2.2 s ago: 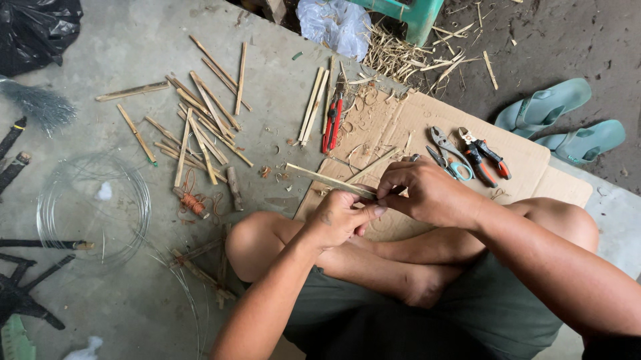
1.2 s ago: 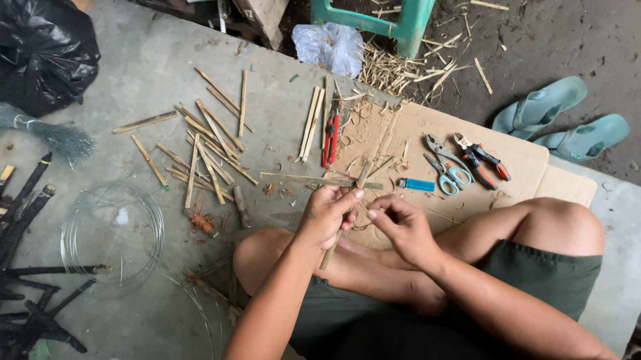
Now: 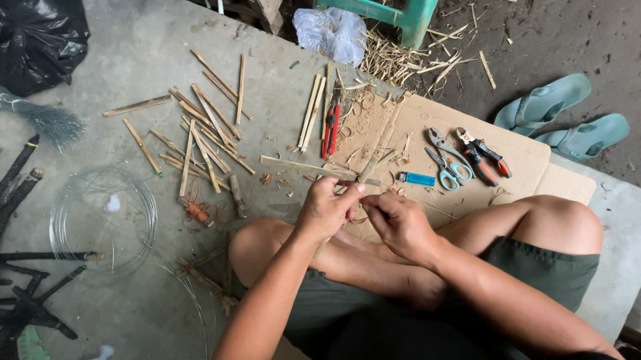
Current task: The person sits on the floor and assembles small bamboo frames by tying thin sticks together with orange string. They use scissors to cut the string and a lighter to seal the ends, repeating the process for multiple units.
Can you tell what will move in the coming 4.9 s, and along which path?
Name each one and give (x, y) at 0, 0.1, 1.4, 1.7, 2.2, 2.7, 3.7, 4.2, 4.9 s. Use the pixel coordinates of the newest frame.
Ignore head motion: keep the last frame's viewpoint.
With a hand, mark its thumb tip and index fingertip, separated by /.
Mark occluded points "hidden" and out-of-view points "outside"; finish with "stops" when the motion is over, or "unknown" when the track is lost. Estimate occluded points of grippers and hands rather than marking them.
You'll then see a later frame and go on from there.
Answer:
crossed pair of bamboo sticks: (340, 175) (342, 178) (344, 195) (357, 209) (347, 192) (364, 211) (354, 206) (369, 228) (390, 270)
piece of orange string: (359, 186) (360, 187) (369, 201) (386, 214) (370, 203) (391, 222) (377, 227) (371, 245) (387, 234)
left hand: (362, 186)/(360, 190) (364, 190)/(362, 187) (367, 203)/(363, 198) (379, 226)/(380, 217) (368, 202)/(365, 198) (386, 232)/(384, 224) (370, 236)/(372, 226) (364, 252)/(357, 238) (376, 305)/(375, 293)
right hand: (370, 209)/(366, 203) (375, 212)/(369, 206) (379, 220)/(377, 218) (399, 214)/(394, 204) (379, 216)/(375, 223) (401, 207)/(394, 204) (378, 211)/(373, 211) (400, 255)/(389, 235) (403, 186)/(397, 185)

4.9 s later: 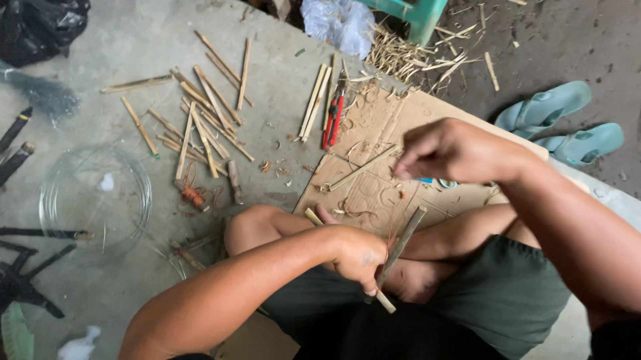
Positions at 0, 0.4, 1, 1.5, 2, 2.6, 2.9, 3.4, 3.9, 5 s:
crossed pair of bamboo sticks: (389, 262) (341, 177) (322, 163) (378, 216) (351, 173) (345, 182) (397, 251) (330, 154) (381, 240) (398, 230)
piece of orange string: (391, 225) (361, 203) (377, 195) (369, 197) (363, 198) (379, 207) (391, 214) (359, 194) (385, 225) (377, 204)
left hand: (372, 296)/(372, 284) (341, 206)/(343, 199) (327, 179)/(327, 175) (363, 245)/(376, 228) (354, 202)/(347, 198) (336, 202)/(332, 201) (367, 271)/(367, 273) (325, 178)/(319, 179) (349, 271)/(346, 259) (374, 240)/(364, 233)
right hand: (410, 178)/(404, 176) (386, 203)/(384, 208) (420, 244)/(418, 243) (418, 185)/(395, 179) (384, 211)/(381, 213) (428, 243)/(407, 224) (399, 156)/(388, 152) (399, 226)/(390, 228) (395, 190)/(395, 189) (369, 165)/(366, 169)

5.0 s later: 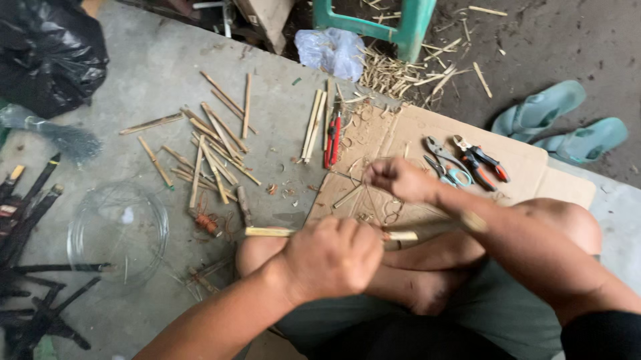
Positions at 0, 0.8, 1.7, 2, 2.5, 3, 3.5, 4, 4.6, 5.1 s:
crossed pair of bamboo sticks: (391, 237) (344, 195) (327, 178) (348, 189) (341, 192) (342, 194) (348, 214) (347, 206) (340, 213) (359, 227)
piece of orange string: (379, 218) (363, 217) (341, 180) (354, 187) (352, 189) (355, 191) (360, 202) (362, 204) (360, 212) (358, 208)
left hand: (369, 249)/(359, 243) (346, 217)/(344, 220) (341, 183)/(344, 184) (337, 191)/(355, 194) (348, 195)/(355, 194) (352, 200)/(355, 195) (363, 208)/(370, 211) (355, 208)/(360, 213) (350, 212)/(352, 215) (358, 209)/(346, 210)
right hand: (367, 181)/(365, 185) (407, 254)/(389, 225) (383, 211)/(371, 212) (413, 188)/(404, 192) (377, 193)/(381, 185) (371, 198)/(365, 193) (366, 195)/(367, 205) (387, 203)/(384, 197) (378, 215)/(381, 209) (379, 209)/(373, 203)

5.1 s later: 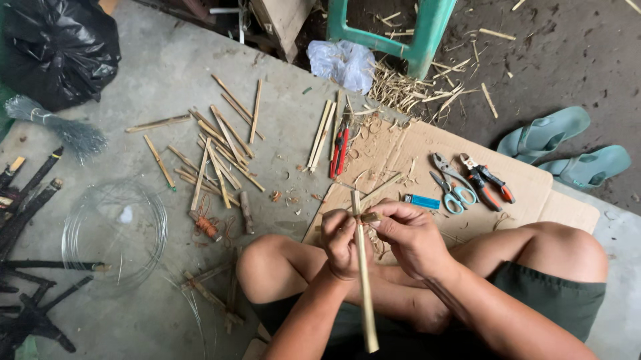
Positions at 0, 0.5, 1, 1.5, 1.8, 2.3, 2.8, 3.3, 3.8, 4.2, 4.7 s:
crossed pair of bamboo sticks: (361, 238) (360, 243) (316, 263) (285, 261) (284, 259) (286, 257) (280, 268) (276, 268) (275, 272) (275, 273) (279, 281)
piece of orange string: (361, 219) (358, 231) (316, 254) (290, 266) (285, 270) (285, 275) (283, 284) (277, 286) (272, 288) (274, 288) (282, 298)
left hand: (361, 220)/(350, 220) (348, 248)/(345, 215) (312, 260)/(312, 255) (282, 268)/(278, 267) (280, 271)/(277, 272) (277, 281)/(277, 274) (282, 293)/(271, 284) (271, 288)/(267, 291) (265, 282)/(263, 282) (272, 290)/(265, 291) (271, 301)/(274, 302)
right hand: (381, 220)/(375, 214) (368, 228)/(367, 227) (320, 258)/(319, 251) (297, 268)/(298, 263) (293, 274)/(290, 269) (295, 274)/(291, 277) (292, 283)/(290, 285) (287, 287)/(285, 285) (281, 286)/(280, 283) (280, 288)/(280, 286) (297, 292)/(291, 285)

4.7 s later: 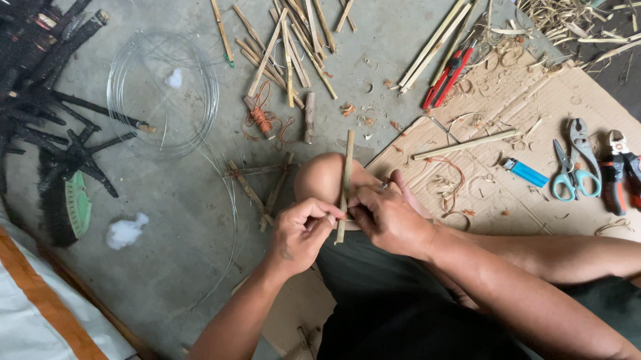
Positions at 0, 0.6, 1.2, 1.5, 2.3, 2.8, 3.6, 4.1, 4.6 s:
crossed pair of bamboo sticks: (345, 200) (360, 209) (361, 193) (360, 196) (354, 179) (347, 183) (346, 185) (346, 193) (344, 197)
piece of orange string: (343, 218) (360, 222) (356, 213) (354, 217) (340, 200) (337, 204) (339, 204) (337, 209) (338, 213)
left hand: (331, 218)/(334, 221) (345, 218)/(341, 223) (352, 215)/(351, 222) (345, 218)/(346, 211) (335, 207)/(331, 188) (330, 208)/(326, 188) (339, 209)/(333, 207) (322, 208)/(317, 214) (326, 207)/(324, 215)
right hand: (359, 217)/(355, 209) (374, 219)/(377, 218) (357, 231)/(356, 215) (355, 232)/(350, 229) (345, 205)/(346, 200) (350, 206)/(345, 203) (344, 205)/(342, 207) (355, 212)/(352, 208) (355, 215)/(352, 213)

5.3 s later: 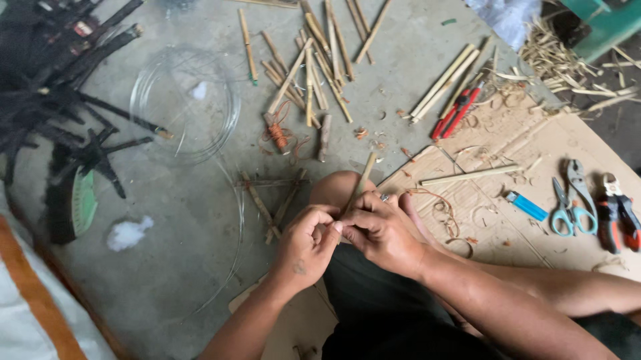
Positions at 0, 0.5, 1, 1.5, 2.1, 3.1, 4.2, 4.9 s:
crossed pair of bamboo sticks: (352, 203) (335, 204) (336, 202) (334, 208) (343, 204) (343, 211) (395, 219) (451, 205)
piece of orange string: (340, 223) (336, 219) (338, 215) (333, 223) (333, 227) (343, 226) (387, 204) (472, 195)
left hand: (338, 225)/(332, 224) (330, 220)/(334, 198) (333, 230)/(331, 210) (328, 226)/(326, 210) (336, 235)/(328, 223) (328, 231)/(323, 235) (390, 227)/(362, 195) (480, 213)/(483, 204)
right hand: (342, 236)/(339, 226) (346, 240)/(345, 234) (347, 219)/(346, 214) (345, 234)/(339, 229) (337, 226)/(337, 227) (359, 228)/(357, 224) (413, 193)/(412, 206) (520, 234)/(542, 166)

